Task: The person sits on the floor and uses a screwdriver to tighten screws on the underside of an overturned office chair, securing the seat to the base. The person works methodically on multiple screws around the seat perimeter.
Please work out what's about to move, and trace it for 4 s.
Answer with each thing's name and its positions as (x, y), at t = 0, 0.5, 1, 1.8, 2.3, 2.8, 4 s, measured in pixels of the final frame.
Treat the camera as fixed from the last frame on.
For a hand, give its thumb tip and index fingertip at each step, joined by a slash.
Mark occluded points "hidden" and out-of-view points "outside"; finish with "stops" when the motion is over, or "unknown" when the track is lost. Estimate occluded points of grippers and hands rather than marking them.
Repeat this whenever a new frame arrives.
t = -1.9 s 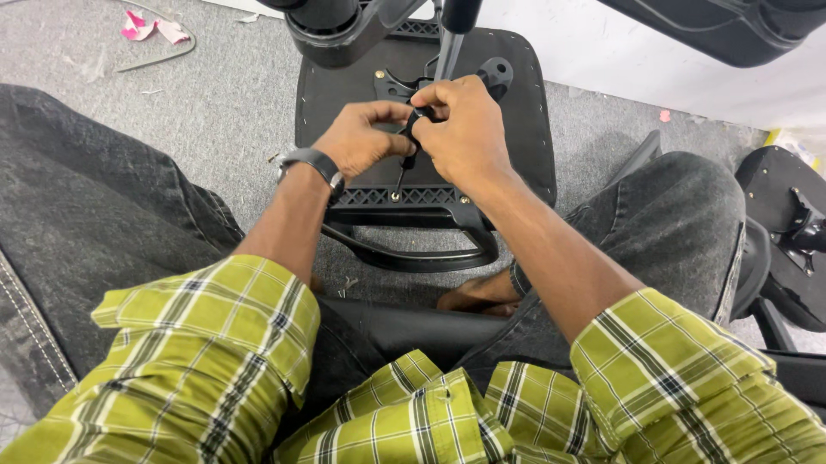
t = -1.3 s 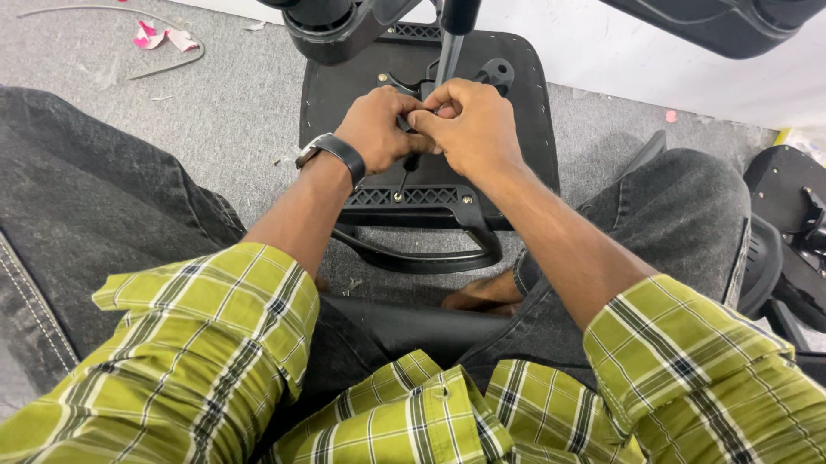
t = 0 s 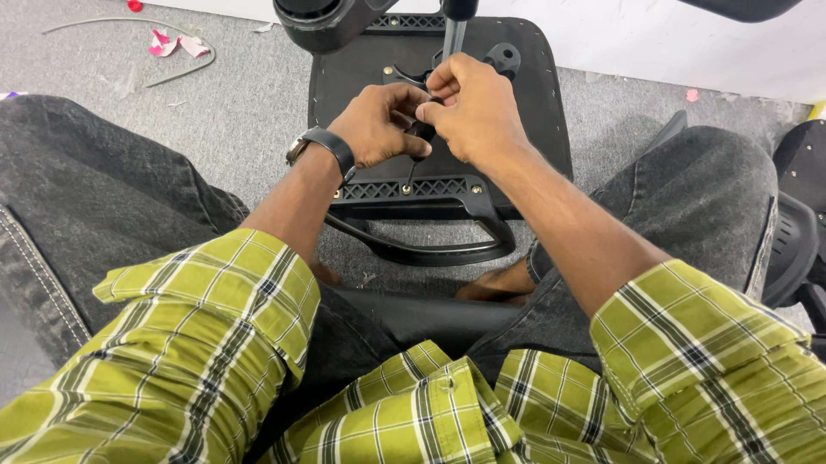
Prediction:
left hand: (428, 150)/(427, 110) (429, 149)/(415, 118) (422, 143)/(424, 113) (430, 143)/(433, 93) (431, 153)/(420, 116) (434, 146)/(414, 117) (435, 158)/(422, 116)
right hand: (417, 107)/(432, 86) (423, 111)/(444, 95) (436, 121)/(430, 99) (422, 114)/(444, 71) (425, 107)/(431, 84) (420, 106)/(428, 88) (413, 108)/(420, 80)

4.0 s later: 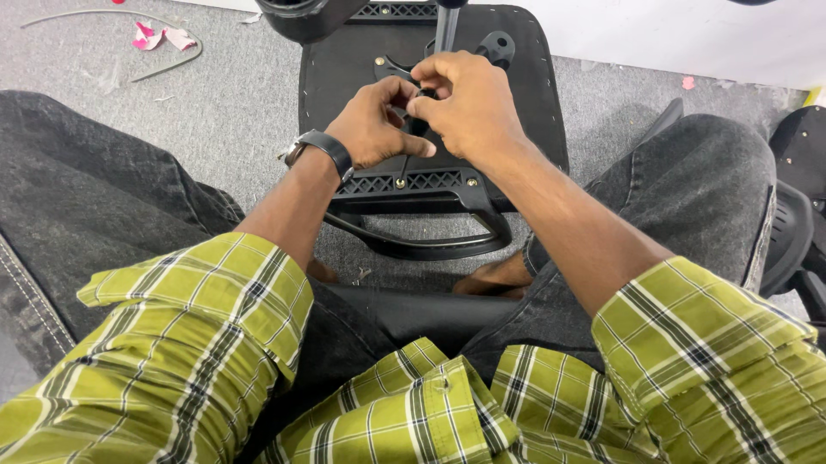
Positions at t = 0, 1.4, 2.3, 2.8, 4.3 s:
left hand: (431, 151)/(417, 108) (429, 141)/(407, 129) (432, 147)/(418, 117) (431, 146)/(418, 124) (428, 145)/(419, 124)
right hand: (407, 101)/(415, 72) (414, 89)/(429, 85) (423, 100)/(433, 79) (416, 98)/(430, 97) (419, 105)/(433, 77)

